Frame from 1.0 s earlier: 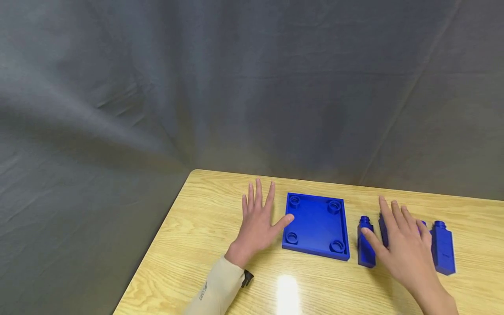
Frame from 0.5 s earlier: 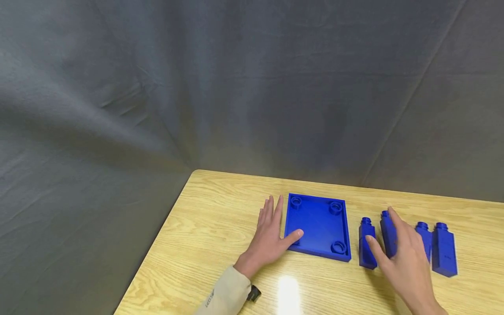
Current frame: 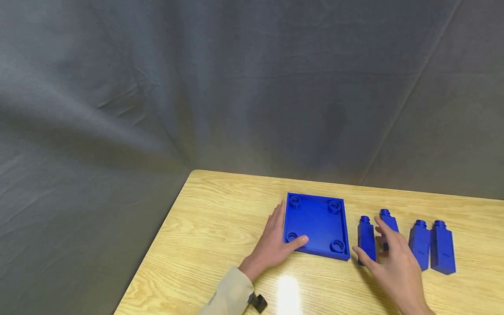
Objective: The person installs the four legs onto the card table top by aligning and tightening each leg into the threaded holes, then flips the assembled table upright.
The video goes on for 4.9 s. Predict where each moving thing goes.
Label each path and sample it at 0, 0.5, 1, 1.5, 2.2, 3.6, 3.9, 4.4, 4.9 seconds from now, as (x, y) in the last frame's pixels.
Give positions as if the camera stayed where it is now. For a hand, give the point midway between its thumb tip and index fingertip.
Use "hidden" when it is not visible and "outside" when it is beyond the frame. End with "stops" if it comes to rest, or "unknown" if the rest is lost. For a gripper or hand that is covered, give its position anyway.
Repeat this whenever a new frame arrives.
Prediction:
blue table leg: (366, 241) (366, 241) (367, 241) (366, 240) (372, 233) (318, 191) (306, 188) (301, 188) (297, 189)
right hand: (371, 235) (368, 241) (368, 247) (371, 247) (384, 238) (326, 181) (314, 178) (308, 180) (307, 180)

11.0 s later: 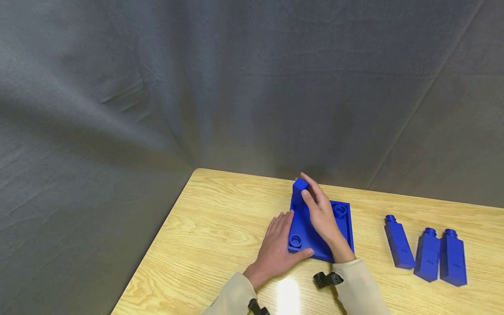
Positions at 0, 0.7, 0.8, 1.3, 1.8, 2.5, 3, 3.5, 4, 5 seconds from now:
right hand: (308, 182) (309, 183) (310, 180) (307, 183) (309, 184) (310, 185) (316, 178) (333, 192) (376, 217) (405, 241)

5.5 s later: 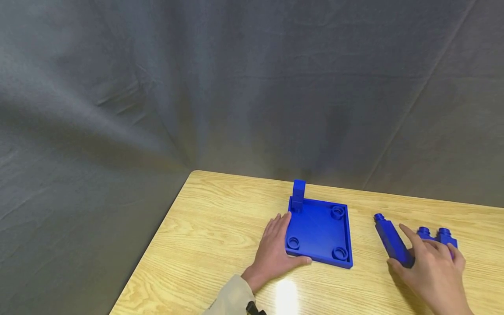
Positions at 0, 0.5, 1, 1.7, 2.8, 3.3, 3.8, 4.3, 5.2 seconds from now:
blue table leg: (392, 240) (392, 234) (396, 236) (365, 202) (344, 199) stops
right hand: (402, 244) (413, 236) (409, 231) (378, 193) (354, 189) (355, 190) (356, 194) (359, 195) (353, 193)

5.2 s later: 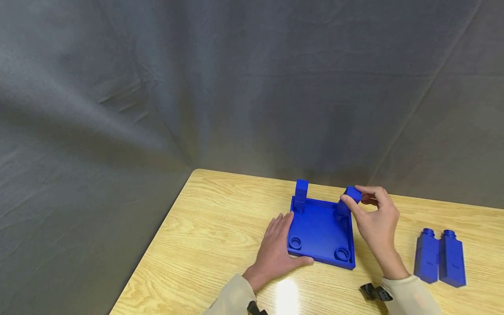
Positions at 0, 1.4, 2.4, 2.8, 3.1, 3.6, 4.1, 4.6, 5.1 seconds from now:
right hand: (356, 193) (354, 189) (356, 189) (360, 191) (362, 184) (354, 190) (358, 190) (356, 187) (357, 196)

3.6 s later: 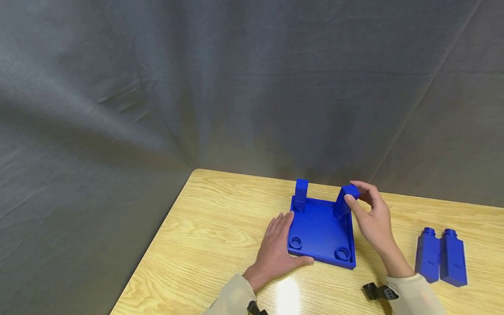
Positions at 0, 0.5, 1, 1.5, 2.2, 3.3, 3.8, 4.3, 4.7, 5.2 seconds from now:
right hand: (355, 190) (358, 189) (356, 186) (357, 195) (355, 186) (356, 186) (356, 192) (356, 194) (365, 187) (388, 181)

